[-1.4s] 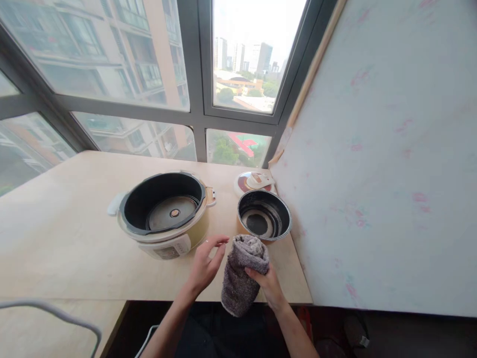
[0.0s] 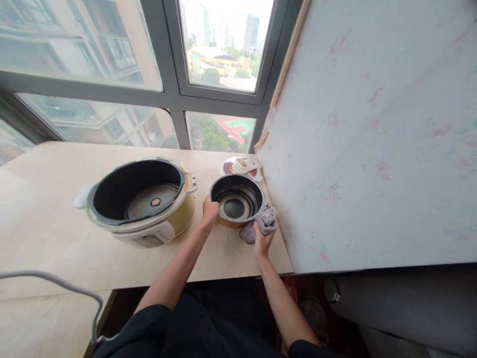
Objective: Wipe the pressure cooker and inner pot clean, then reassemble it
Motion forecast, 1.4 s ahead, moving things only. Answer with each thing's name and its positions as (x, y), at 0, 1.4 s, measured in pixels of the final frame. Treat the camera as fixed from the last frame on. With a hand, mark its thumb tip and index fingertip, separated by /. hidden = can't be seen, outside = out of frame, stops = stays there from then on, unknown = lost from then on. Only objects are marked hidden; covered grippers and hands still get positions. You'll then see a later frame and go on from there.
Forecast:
gray-purple cloth: (261, 223) (227, 219)
right hand: (256, 221)/(268, 215) (232, 230)/(230, 206)

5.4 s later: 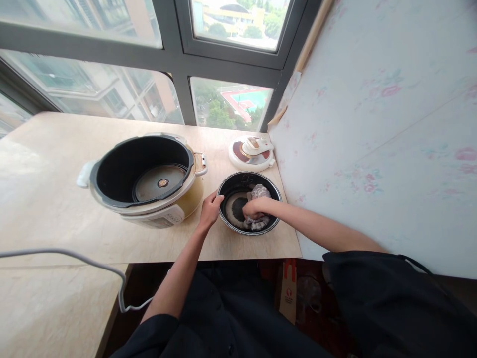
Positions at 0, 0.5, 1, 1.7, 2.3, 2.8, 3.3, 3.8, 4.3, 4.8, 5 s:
gray-purple cloth: (258, 206) (246, 190) (233, 202) (234, 194) (266, 208) (247, 219) (235, 209) (234, 215) (289, 209) (310, 239) (306, 241)
left hand: (222, 196)/(228, 195) (221, 197)/(226, 196) (217, 191)/(227, 193) (222, 196)/(226, 192) (220, 197)/(225, 200) (221, 194)/(227, 193) (217, 191)/(230, 194) (214, 191)/(229, 195) (228, 203)/(222, 181) (256, 235)/(247, 236) (252, 221)/(245, 224)
right hand: (247, 218)/(243, 217) (238, 199)/(235, 201) (231, 201)/(227, 191) (234, 181)/(241, 174) (266, 196)/(263, 188) (238, 212)/(235, 207) (230, 194)/(232, 189) (244, 212)/(226, 216) (295, 218)/(306, 203) (313, 245)/(331, 238) (308, 244)/(325, 239)

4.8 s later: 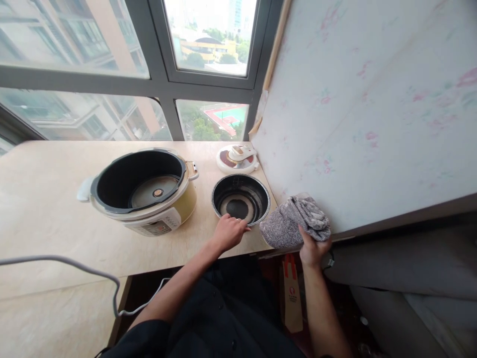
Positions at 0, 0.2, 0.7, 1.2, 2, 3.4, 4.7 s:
gray-purple cloth: (294, 223) (292, 225) (248, 205) (264, 189) (267, 209) (268, 224) (252, 211)
gold inner pot with black lining: (241, 201) (237, 197) (232, 193) (231, 198) (231, 202) (230, 207) (235, 201)
left hand: (248, 228)/(241, 231) (243, 214)/(238, 219) (235, 195)/(230, 203) (225, 191)/(211, 204) (219, 202)/(207, 217) (249, 226)/(246, 232) (219, 181)/(213, 199)
right hand: (297, 226)/(311, 218) (293, 226)/(307, 221) (243, 206)/(255, 191) (262, 183)/(264, 178) (265, 207)/(272, 197) (267, 221)/(277, 213) (249, 218)/(261, 198)

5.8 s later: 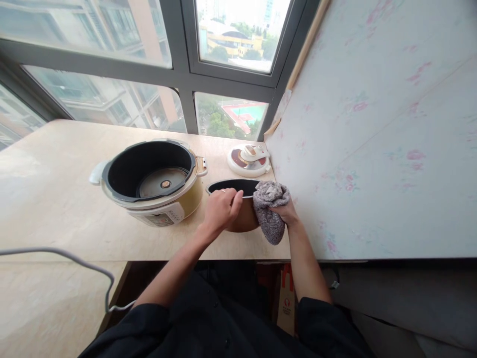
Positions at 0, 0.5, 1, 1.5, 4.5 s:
gray-purple cloth: (271, 207) (252, 221) (279, 205) (280, 208) (264, 243)
left hand: (240, 193)/(235, 204) (235, 184)/(229, 207) (217, 185)/(219, 204) (212, 183)/(212, 203) (222, 176)/(216, 191)
right hand: (264, 205)/(266, 191) (249, 223)/(269, 203) (278, 198)/(280, 194) (280, 199)/(277, 188) (270, 220)/(258, 209)

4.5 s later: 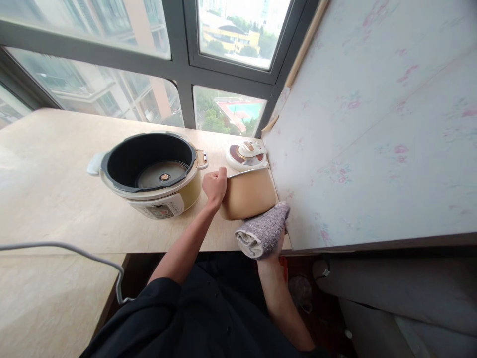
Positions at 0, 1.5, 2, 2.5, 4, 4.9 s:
gray-purple cloth: (262, 233) hidden (273, 216) stops
gold inner pot with black lining: (247, 194) (234, 193) (102, 141) (68, 127) (141, 160) (145, 163)
left hand: (222, 168)/(217, 183) (172, 176)/(184, 213) outside/(72, 178) outside/(7, 97) (116, 153)/(106, 140) (123, 158)/(117, 150)

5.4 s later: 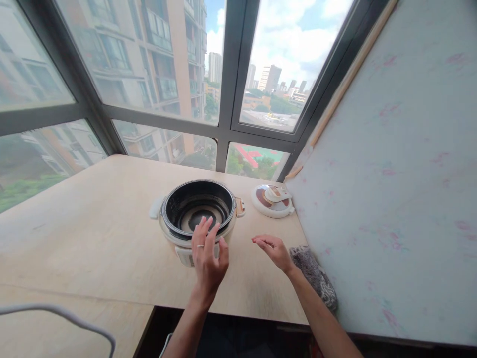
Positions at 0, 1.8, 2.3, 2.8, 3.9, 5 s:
gold inner pot with black lining: (198, 209) (200, 211) (208, 216) (240, 225) stops
cream pressure cooker body: (197, 225) (200, 225) (208, 231) (239, 238) stops
white and brown cooker lid: (272, 200) (272, 200) (272, 200) (272, 200) (272, 200) (280, 183)
right hand: (257, 241)/(253, 244) (243, 207)/(238, 204) (254, 210)/(244, 204) (284, 226)/(276, 215) (271, 193)/(270, 188) (281, 176)/(286, 174)

